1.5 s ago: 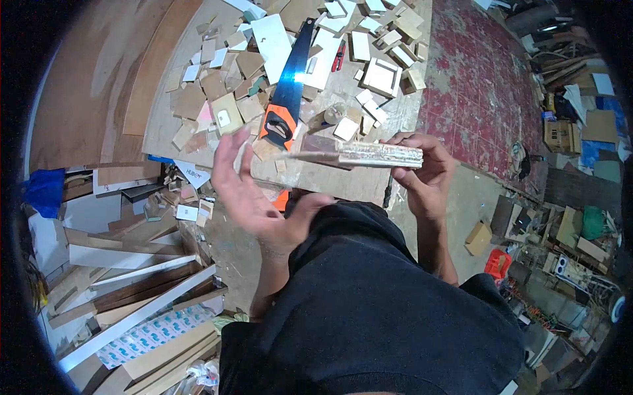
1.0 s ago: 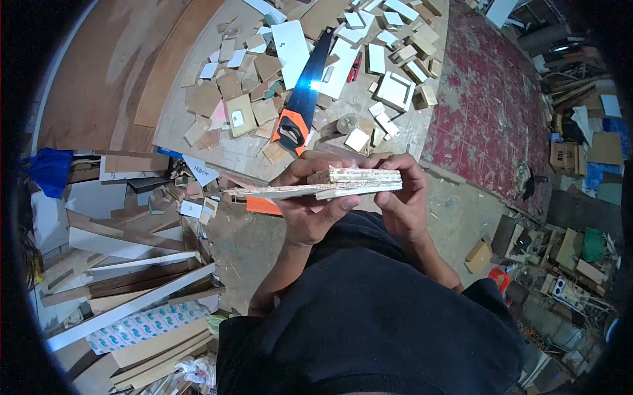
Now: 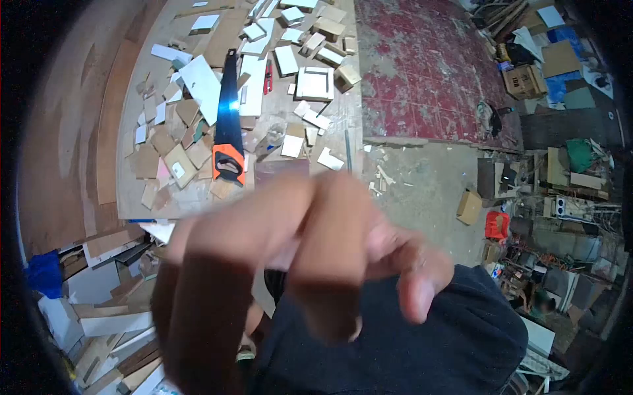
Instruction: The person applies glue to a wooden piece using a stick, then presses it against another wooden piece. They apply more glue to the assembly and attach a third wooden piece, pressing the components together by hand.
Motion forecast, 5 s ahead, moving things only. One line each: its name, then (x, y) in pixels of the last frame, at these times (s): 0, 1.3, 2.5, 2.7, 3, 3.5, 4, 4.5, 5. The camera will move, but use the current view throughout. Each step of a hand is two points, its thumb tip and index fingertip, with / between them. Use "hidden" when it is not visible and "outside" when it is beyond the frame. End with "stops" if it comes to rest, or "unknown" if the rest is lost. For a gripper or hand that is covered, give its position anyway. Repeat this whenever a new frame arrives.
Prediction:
knife-shaped layered plywood assembly: (163, 231) (252, 249) (236, 255) (245, 252) (263, 241) (297, 228) (295, 230) (292, 225) (292, 220)
thin wooden glue stick: hidden hidden hidden (325, 164) (324, 159) (335, 199) (336, 233) (339, 228) (351, 224)
left hand: (210, 299)/(214, 272) (319, 215)/(285, 202) (245, 259)/(217, 244) (253, 256)/(224, 244) (268, 244)/(235, 232) (294, 240)/(277, 208) (293, 248)/(281, 211) (293, 242)/(274, 205) (295, 235)/(276, 196)
right hand: (407, 359)/(308, 360) (374, 350)/(327, 390) (331, 176)/(330, 173) (326, 163)/(328, 161) (323, 149)/(320, 148) (345, 195)/(336, 188) (348, 219)/(341, 217) (354, 211)/(348, 211) (369, 210)/(363, 208)

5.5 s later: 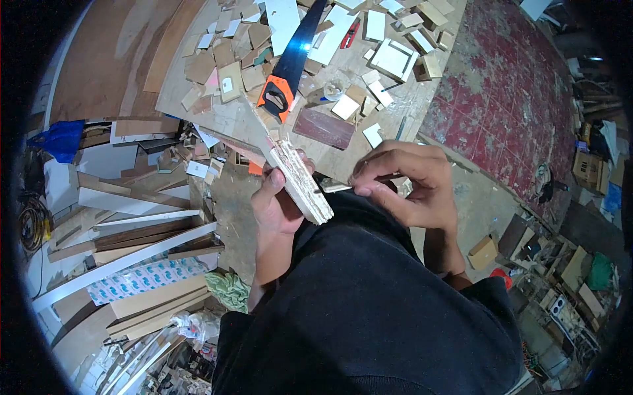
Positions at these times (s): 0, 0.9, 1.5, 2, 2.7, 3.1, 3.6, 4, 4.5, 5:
knife-shaped layered plywood assembly: (292, 173) (304, 182) (308, 176) (303, 173) (303, 176) (282, 172) (279, 162) (279, 159) (280, 170) (264, 191)
thin wooden glue stick: (341, 188) (343, 191) (347, 196) (349, 191) (347, 192) (333, 195) (317, 172) (315, 169) (324, 186) (322, 213)
left hand: (272, 177)/(283, 147) (298, 205)/(303, 162) (299, 202)/(304, 158) (301, 196)/(300, 154) (305, 200)/(304, 158) (294, 198)/(283, 158) (292, 191)/(278, 150) (290, 189)/(280, 146) (297, 196)/(282, 156) (287, 218)/(261, 176)
right hand: (370, 185)/(366, 181) (361, 186)/(352, 180) (359, 192)/(353, 189) (358, 189)/(358, 183) (362, 182)/(360, 176) (356, 191)/(352, 184) (346, 176)/(339, 169) (339, 174)/(332, 166) (353, 192)/(347, 182) (348, 218)/(341, 209)

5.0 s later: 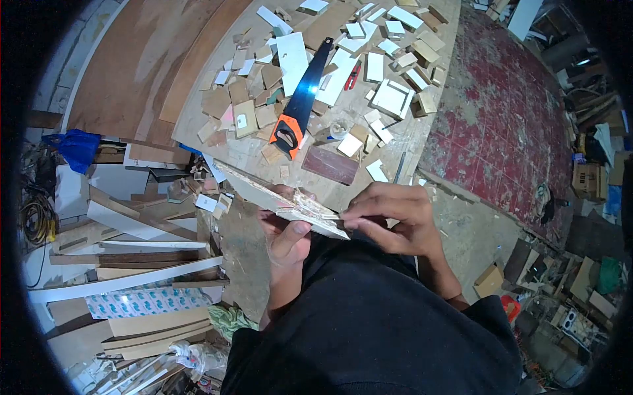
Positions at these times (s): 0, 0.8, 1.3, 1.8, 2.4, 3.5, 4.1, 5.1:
knife-shaped layered plywood assembly: (285, 202) (285, 214) (285, 212) (292, 202) (299, 200) (290, 197) (291, 196) (286, 181)
thin wooden glue stick: (334, 217) (338, 218) (336, 207) (345, 200) (345, 199) (345, 199) (341, 197) (335, 202)
left hand: (304, 226)/(282, 191) (305, 235)/(284, 202) (300, 235)/(288, 193) (307, 226)/(294, 181) (311, 223)/(301, 178) (312, 221)/(295, 178) (308, 220)/(291, 179) (301, 204)/(292, 175)
right hand: (356, 222)/(350, 213) (359, 222)/(353, 214) (353, 210)/(345, 200) (343, 210)/(335, 201) (359, 201)/(344, 193) (338, 224)/(335, 198) (334, 223)/(333, 198) (353, 206)/(347, 196)

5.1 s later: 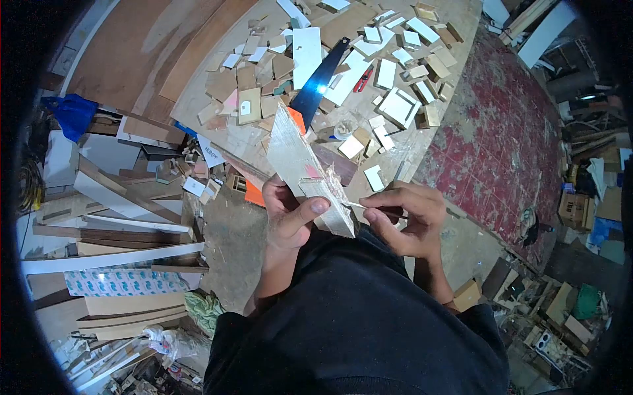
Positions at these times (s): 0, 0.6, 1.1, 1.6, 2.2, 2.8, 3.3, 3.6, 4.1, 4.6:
knife-shaped layered plywood assembly: (309, 178) (321, 190) (265, 177) (229, 173) (338, 232) (369, 243) (366, 230) (363, 225) (376, 224) (371, 217)
thin wooden glue stick: (356, 204) (368, 215) (314, 205) (257, 175) (368, 243) (399, 255) (401, 255) (403, 258) (413, 261) (420, 256)
left hand: (323, 203)/(314, 172) (330, 220)/(318, 179) (279, 203)/(268, 170) (230, 198)/(238, 171) (338, 251)/(344, 225) (371, 258)/(368, 234) (369, 243)/(365, 220) (363, 239)/(360, 214) (376, 233)/(373, 209) (372, 224)/(365, 200)
right hand: (372, 211)/(369, 200) (383, 222)/(380, 212) (328, 209)/(325, 201) (267, 180)/(266, 173) (383, 245)/(380, 240) (411, 255)/(407, 252) (413, 259)/(414, 250) (413, 261)/(414, 254) (424, 263)/(422, 258) (428, 260)/(430, 253)

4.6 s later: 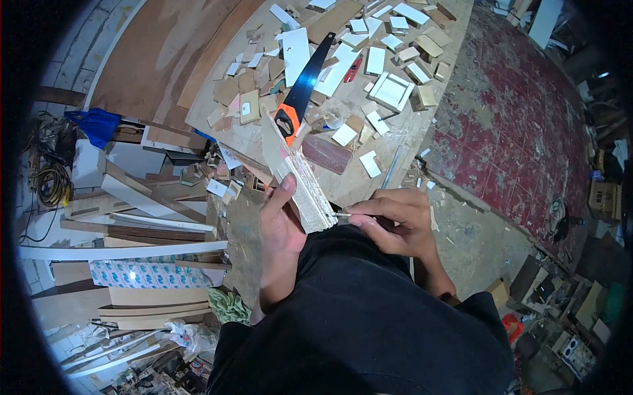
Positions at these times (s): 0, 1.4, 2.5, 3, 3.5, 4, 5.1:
knife-shaped layered plywood assembly: (296, 176) (320, 199) (303, 179) (305, 188) (305, 190) (285, 190) (278, 202)
thin wooden glue stick: (343, 214) (341, 214) (357, 196) (359, 206) (358, 207) (348, 209) (351, 222)
left hand: (288, 179)/(295, 161) (301, 208)/(326, 178) (319, 204)/(314, 174) (327, 212)/(316, 187) (325, 220)/(309, 180) (293, 210)/(281, 174) (293, 226)/(270, 179)
right hand: (359, 220)/(355, 210) (361, 212)/(353, 202) (340, 224)/(349, 194) (342, 225)/(348, 200) (340, 226)/(348, 204) (337, 234)/(343, 198) (333, 234)/(337, 210)

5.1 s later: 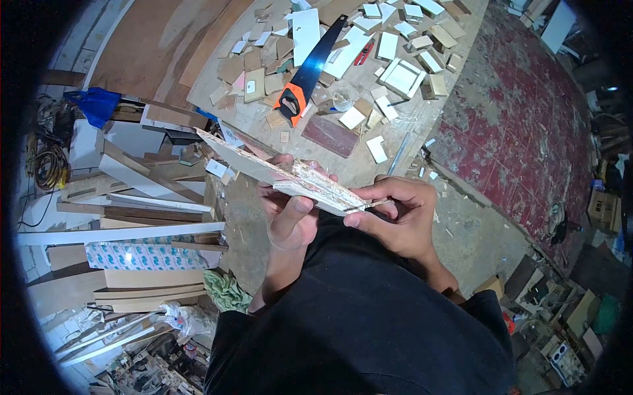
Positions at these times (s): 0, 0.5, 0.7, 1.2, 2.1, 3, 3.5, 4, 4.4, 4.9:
knife-shaped layered plywood assembly: (290, 181) (287, 172) (288, 168) (294, 171) (291, 180) (292, 174) (282, 214) (279, 210) (281, 201) (286, 198)
left hand: (306, 207)/(282, 155) (291, 195)/(278, 146) (279, 188)/(279, 141) (321, 204)/(305, 149) (322, 211)/(300, 158) (319, 204)/(300, 154) (334, 235)/(296, 185) (333, 239)/(297, 187) (325, 236)/(303, 176) (327, 230)/(300, 172)
right hand: (349, 218)/(353, 192) (351, 223)/(356, 187) (348, 230)/(356, 191) (354, 209)/(363, 181) (351, 215)/(361, 185) (353, 211)/(364, 180) (390, 205)/(384, 195) (394, 204)/(390, 188) stops

